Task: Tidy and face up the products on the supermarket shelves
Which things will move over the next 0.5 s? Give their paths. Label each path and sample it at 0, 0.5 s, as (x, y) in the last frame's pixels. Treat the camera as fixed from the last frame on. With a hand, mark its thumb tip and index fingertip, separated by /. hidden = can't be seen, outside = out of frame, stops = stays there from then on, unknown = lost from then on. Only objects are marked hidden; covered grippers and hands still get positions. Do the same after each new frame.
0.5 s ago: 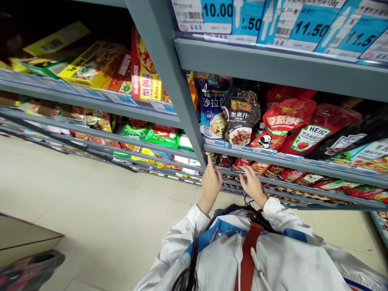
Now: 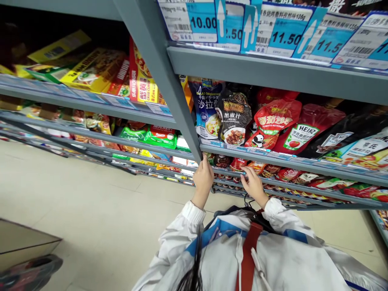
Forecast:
left hand: (208, 164)/(204, 154) (200, 192)/(204, 186)
right hand: (242, 175)/(240, 167) (249, 188)/(248, 177)

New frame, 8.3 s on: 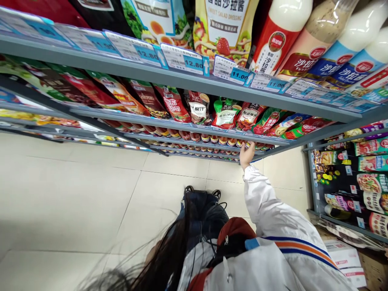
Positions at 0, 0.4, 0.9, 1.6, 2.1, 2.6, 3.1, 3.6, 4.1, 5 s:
small red-lidded sauce jar: (249, 145) (240, 143) (240, 143) hidden hidden hidden hidden hidden hidden hidden
small red-lidded sauce jar: (232, 142) (232, 142) (232, 142) (215, 139) (214, 139) (202, 137) (204, 137) (204, 137) hidden hidden
right hand: (243, 142)/(246, 141) (234, 138)/(235, 138) (235, 138)/(236, 139) (212, 136)/(216, 137) (214, 135)/(216, 139) (199, 135)/(206, 136) (205, 134)/(207, 136) (202, 135)/(206, 137) (180, 137)/(186, 133) (185, 138)/(192, 136)

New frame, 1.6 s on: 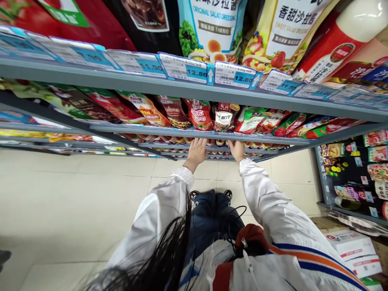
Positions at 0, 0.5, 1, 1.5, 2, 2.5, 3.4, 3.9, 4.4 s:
small red-lidded sauce jar: (231, 143) (230, 143) (219, 142) (220, 142) (220, 141) hidden hidden hidden hidden
left hand: (207, 149)/(206, 138) (197, 193)/(203, 183) (164, 207)/(171, 196) (175, 208)/(179, 196) (195, 193)/(197, 184) (190, 186)/(192, 177) (178, 175)/(183, 170) unknown
right hand: (229, 140)/(231, 141) (230, 139)/(231, 142) (217, 140)/(222, 141) (221, 139)/(223, 141) (218, 140)/(222, 142) (198, 144)/(202, 139) (203, 144)/(208, 142) (209, 140)/(213, 143) (208, 140)/(213, 145)

